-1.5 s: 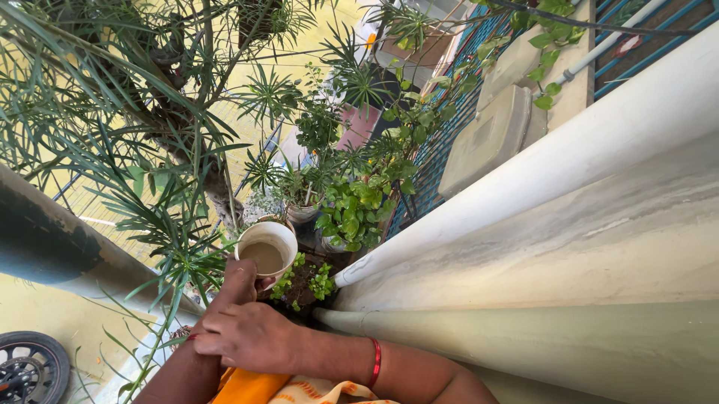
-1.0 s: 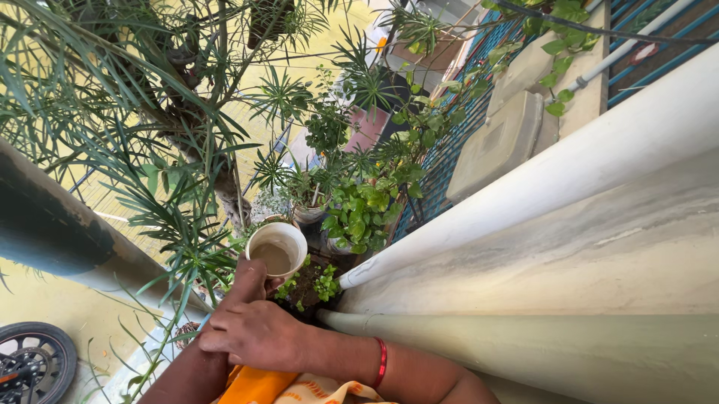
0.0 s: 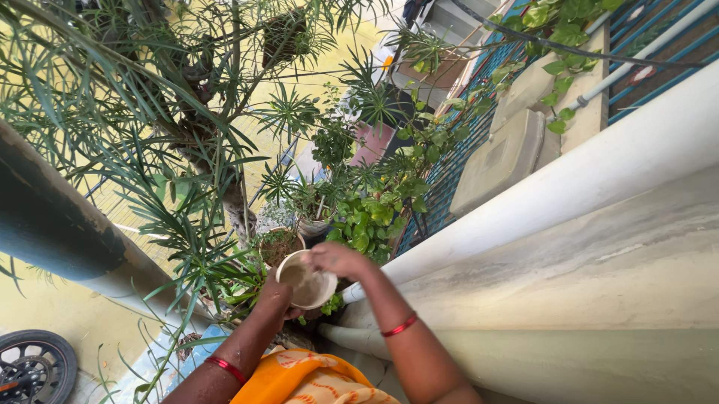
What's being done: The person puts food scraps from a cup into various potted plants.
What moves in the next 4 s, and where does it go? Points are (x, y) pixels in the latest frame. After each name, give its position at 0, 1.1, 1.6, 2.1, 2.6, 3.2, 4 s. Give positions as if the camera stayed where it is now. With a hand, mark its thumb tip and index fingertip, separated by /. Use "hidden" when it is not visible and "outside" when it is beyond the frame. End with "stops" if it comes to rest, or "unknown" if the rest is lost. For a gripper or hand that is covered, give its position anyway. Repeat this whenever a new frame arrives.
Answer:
white plastic cup: (307, 279) (310, 280) (309, 282) (305, 281) (306, 282) (305, 284) (277, 288)
left hand: (292, 286)/(290, 268) (295, 289)/(296, 271) (297, 290)/(294, 272) (287, 290)/(284, 269) (288, 292)/(280, 270) (285, 295)/(280, 270) (261, 301)/(259, 286)
right hand: (303, 257)/(311, 269) (328, 259)/(323, 262) (304, 275)/(310, 284) (358, 238)/(360, 248) (334, 250)/(333, 253) (294, 294)/(296, 290) (264, 216)/(265, 213)

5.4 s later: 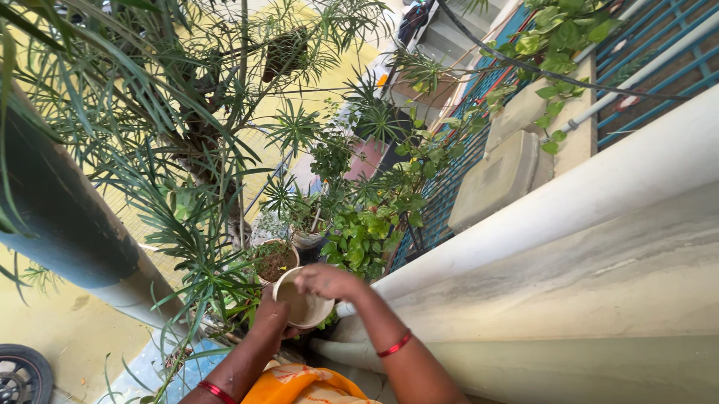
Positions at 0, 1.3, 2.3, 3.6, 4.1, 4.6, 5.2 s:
white plastic cup: (303, 299) (298, 294) (286, 285) (289, 296) (294, 299) (286, 296) (291, 298)
left hand: (287, 305)/(287, 286) (281, 304)/(279, 285) (268, 294)/(266, 276) (271, 311)/(265, 286) stops
right hand: (297, 281)/(300, 289) (351, 252)/(351, 252) (296, 235)/(300, 238) (280, 308)/(277, 308) (318, 276)/(325, 279) (377, 258)/(380, 262) (351, 255)/(348, 248)

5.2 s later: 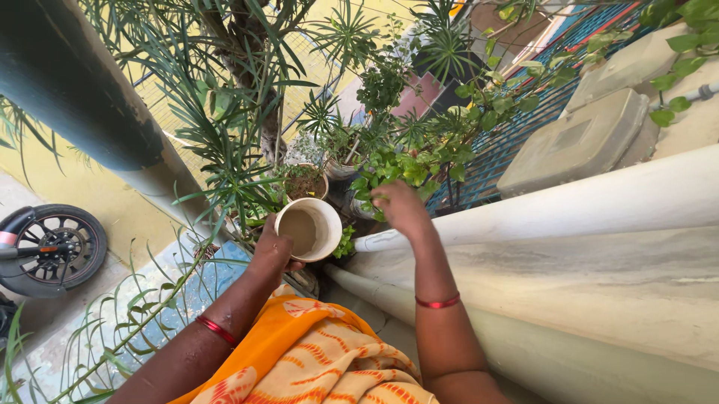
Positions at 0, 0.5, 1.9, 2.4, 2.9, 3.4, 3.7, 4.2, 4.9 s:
white plastic cup: (308, 230) (322, 237) (276, 219) (305, 220) (318, 238) (306, 237) (284, 221) (280, 220) (287, 222)
left hand: (289, 240)/(285, 215) (299, 246)/(290, 216) (260, 230)/(256, 208) (288, 231)/(291, 209) (303, 244)/(287, 215) (295, 238)/(289, 215) (271, 233)/(253, 206) (265, 232)/(252, 207) (270, 238)/(259, 206)
right hand: (378, 199)/(376, 190) (302, 252)/(302, 249) (307, 226)/(296, 201) (316, 264)/(305, 223) (317, 249)/(310, 244) (316, 228)/(314, 231) (359, 207)/(362, 219) (371, 204)/(372, 213) (368, 207)/(366, 201)

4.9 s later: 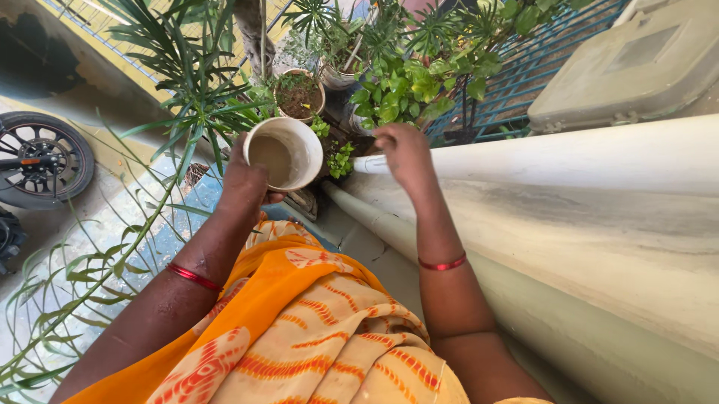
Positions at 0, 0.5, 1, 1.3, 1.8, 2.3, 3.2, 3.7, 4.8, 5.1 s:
white plastic cup: (283, 154) (332, 178) (297, 158) (276, 146) (288, 149) (300, 151) (338, 168) (303, 149) (215, 90) (234, 102)
left hand: (264, 172)/(250, 134) (309, 187)/(304, 145) (283, 171)/(264, 133) (256, 163)/(241, 122) (267, 168)/(258, 123) (279, 166)/(277, 125) (316, 175)/(317, 131) (280, 163)/(275, 118) (194, 119)/(178, 65) (212, 128)/(193, 69)
right hand: (379, 140)/(376, 132) (313, 181)/(307, 173) (355, 146)/(359, 162) (397, 148)/(395, 162) (434, 147)/(427, 153) (435, 162)/(435, 159) (328, 168)/(322, 159) (337, 127)/(331, 139) (284, 131)/(267, 115) (293, 107)/(285, 96)

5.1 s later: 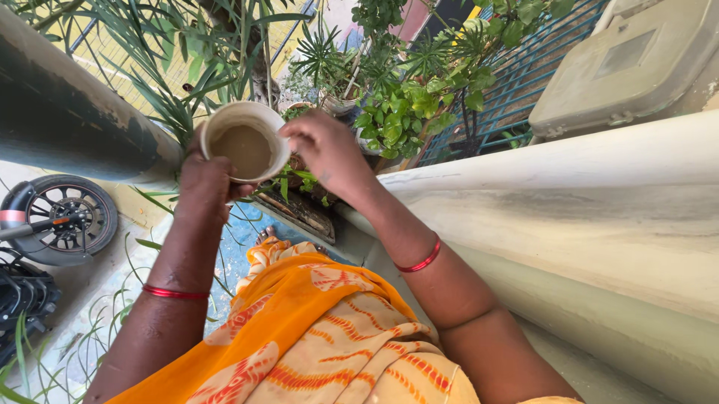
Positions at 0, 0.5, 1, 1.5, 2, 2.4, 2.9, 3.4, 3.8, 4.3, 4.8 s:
white plastic cup: (245, 143) (328, 178) (313, 173) (320, 177) (324, 180) (339, 190) (304, 185) (278, 186) (278, 186) (296, 193) (336, 215)
left hand: (228, 169)/(206, 120) (304, 191)/(297, 146) (292, 187)/(287, 146) (299, 191)/(298, 150) (302, 193)/(302, 153) (316, 201)/(314, 158) (287, 199)/(280, 159) (260, 203)/(254, 169) (262, 204)/(254, 169) (277, 209)/(270, 170) (309, 224)/(313, 182)
right hand: (297, 140)/(289, 131) (306, 180)/(302, 175) (393, 170)/(398, 180) (441, 164)/(439, 164) (406, 153)/(405, 148) (324, 193)/(319, 188) (343, 162)/(343, 166) (392, 134)/(382, 131) (405, 137)/(388, 125) (337, 165)/(332, 165) (304, 228)/(302, 222)

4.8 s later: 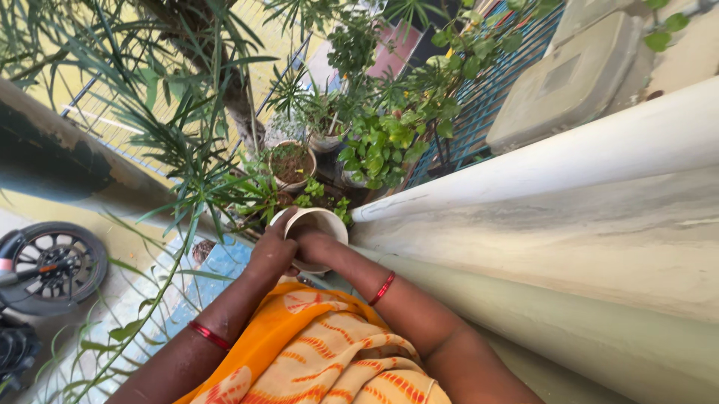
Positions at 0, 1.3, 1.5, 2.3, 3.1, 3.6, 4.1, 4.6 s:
white plastic cup: (316, 238) (312, 220) (314, 219) (333, 222) (308, 225) (316, 228) (326, 235) (295, 230)
left hand: (289, 247)/(293, 208) (290, 229)/(292, 193) (293, 227)/(292, 191) (308, 231)/(308, 192) (288, 234)/(281, 198) (299, 235)/(293, 200) (306, 245)/(308, 206) (275, 243)/(270, 207)
right hand: (288, 254)/(286, 248) (395, 196)/(397, 198) (397, 192)/(395, 191) (309, 232)/(306, 227) (390, 192)/(392, 194) (320, 235)/(317, 230) (310, 236)/(306, 228) (337, 188)/(337, 201)

